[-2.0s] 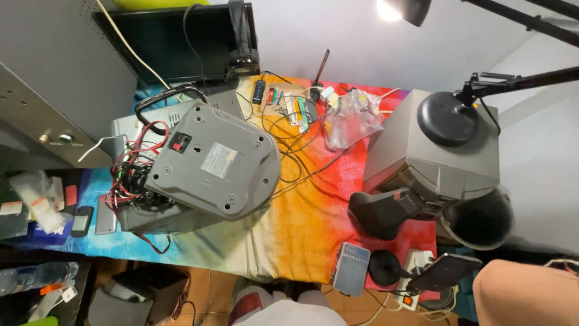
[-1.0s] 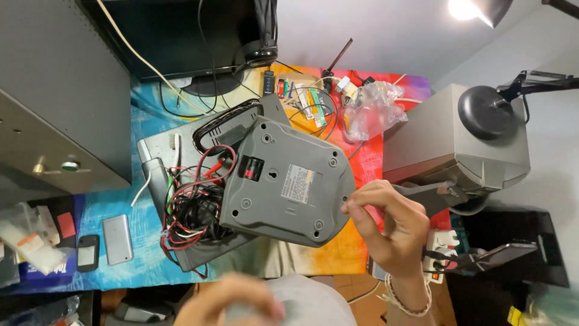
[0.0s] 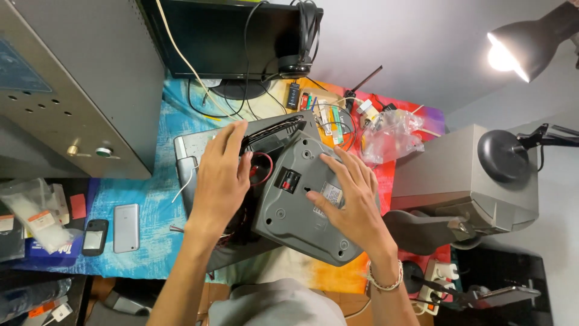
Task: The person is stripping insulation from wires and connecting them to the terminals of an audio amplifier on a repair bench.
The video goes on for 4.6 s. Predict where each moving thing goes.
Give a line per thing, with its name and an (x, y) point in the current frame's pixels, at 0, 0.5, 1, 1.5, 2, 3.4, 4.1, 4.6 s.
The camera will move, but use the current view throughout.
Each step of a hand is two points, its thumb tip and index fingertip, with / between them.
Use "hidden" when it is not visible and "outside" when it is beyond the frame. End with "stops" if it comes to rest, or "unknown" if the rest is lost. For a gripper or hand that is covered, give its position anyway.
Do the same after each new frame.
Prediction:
black loop antenna: (271, 134) (313, 107) (385, 123) (382, 161) (372, 161) (358, 155) stops
gray cable: (338, 122) (338, 122) (338, 122) (338, 122) (339, 128) (330, 126) (339, 90) (362, 71)
left hand: (248, 152)/(246, 125) (290, 102)/(299, 92) (379, 110)/(387, 98) (395, 155)/(395, 149) (364, 147)/(361, 143) (333, 109)/(336, 96) unknown
right hand: (307, 195)/(321, 156) (351, 141)/(362, 102) (416, 128)/(415, 121) (373, 175)/(376, 175) (376, 167)/(385, 165) (354, 119)/(352, 120) (353, 126)/(352, 123) (349, 121)/(346, 127)

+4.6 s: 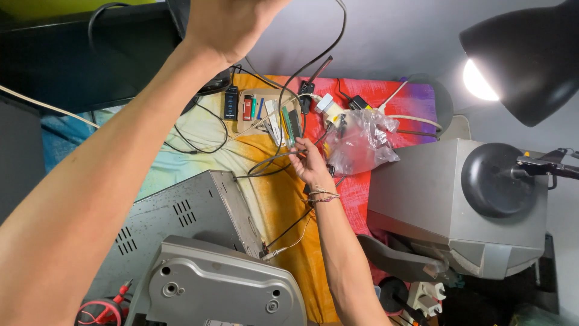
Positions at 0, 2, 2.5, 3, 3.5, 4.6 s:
gray cable: (312, 62) (146, 97) (140, 56) (126, 141) (174, 112) (157, 148)
left hand: outside/(256, 22) outside (24, 143)/(46, 136) (174, 160)/(177, 159) (251, 144)/(265, 138) (92, 166)/(102, 157)
right hand: (298, 138)/(297, 145) (228, 161)/(223, 155) (133, 127)/(141, 133) (93, 122)/(103, 118) (223, 107)/(244, 112) (155, 147)/(158, 145)

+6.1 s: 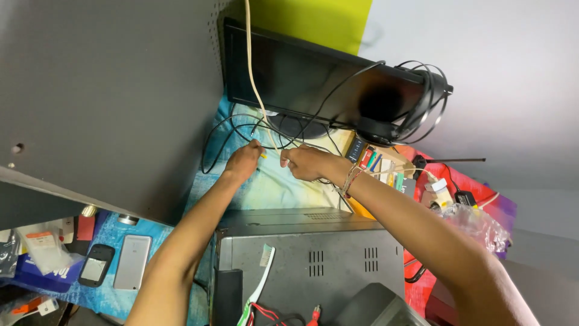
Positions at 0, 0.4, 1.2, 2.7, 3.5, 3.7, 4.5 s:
black USB hub: (356, 149) (356, 149) (356, 149) (356, 153) (357, 153) (358, 153) (406, 184)
small yellow screwdriver: (264, 155) (298, 161) (390, 179) hidden hidden hidden hidden
left hand: (254, 159)/(260, 153) (261, 156)/(265, 149) (359, 176)/(366, 170) (348, 174)/(351, 170) (345, 174)/(346, 169) (343, 175)/(345, 168) (415, 182)/(425, 175)
right hand: (291, 166)/(284, 164) (295, 156)/(288, 147) (411, 183)/(405, 179) (353, 171)/(355, 161) (362, 172)/(359, 161) (361, 172)/(358, 165) (442, 205)/(452, 183)

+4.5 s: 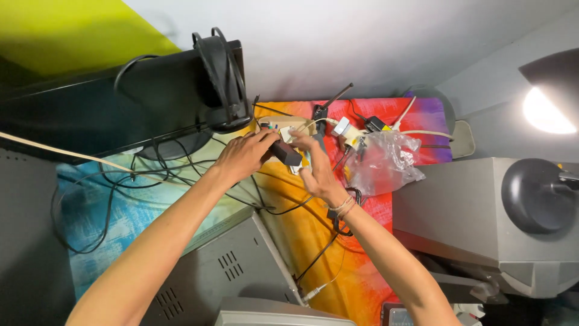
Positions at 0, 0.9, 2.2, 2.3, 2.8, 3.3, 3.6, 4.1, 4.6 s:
black USB hub: (285, 152) (339, 100) (386, 235) (380, 223) (359, 235) (422, 265) (417, 260) (340, 205) (426, 245)
black Wi-Fi adapter with antenna and base: (321, 110) (339, 78) (389, 206) (385, 200) (361, 204) (407, 213) (405, 207) (338, 181) (415, 195)
left hand: (270, 154)/(277, 140) (321, 110)/(323, 90) (288, 216)/(327, 212) (297, 242)/(347, 249) outside (287, 208)/(297, 175) (306, 191)/(306, 195) (398, 321)/(385, 312) outside
right hand: (301, 164)/(295, 138) (344, 73)/(341, 68) (385, 230)/(385, 237) (380, 218)/(372, 220) (368, 221)/(351, 249) (430, 245)/(406, 268) (407, 241)/(397, 242) (342, 194)/(325, 207) (439, 237)/(398, 234)

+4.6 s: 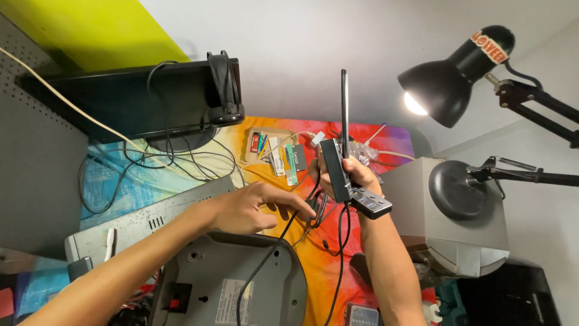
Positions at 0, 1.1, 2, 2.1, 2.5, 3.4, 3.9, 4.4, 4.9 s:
black USB hub: (336, 170) outside hidden hidden hidden hidden hidden hidden hidden

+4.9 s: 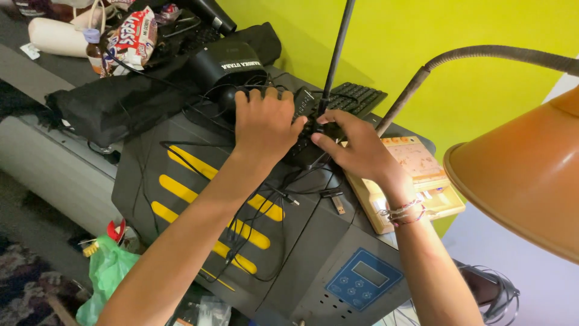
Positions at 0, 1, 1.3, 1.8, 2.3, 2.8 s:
black USB hub: (303, 104) (300, 115) (303, 121) hidden hidden hidden
black Wi-Fi adapter with antenna and base: (322, 109) (327, 116) (328, 124) hidden hidden hidden
left hand: (301, 117)/(282, 112) (284, 133)/(282, 118) (294, 148)/(287, 149) outside outside outside
right hand: (316, 137)/(319, 120) (325, 148)/(324, 140) (325, 164)/(328, 149) outside outside outside

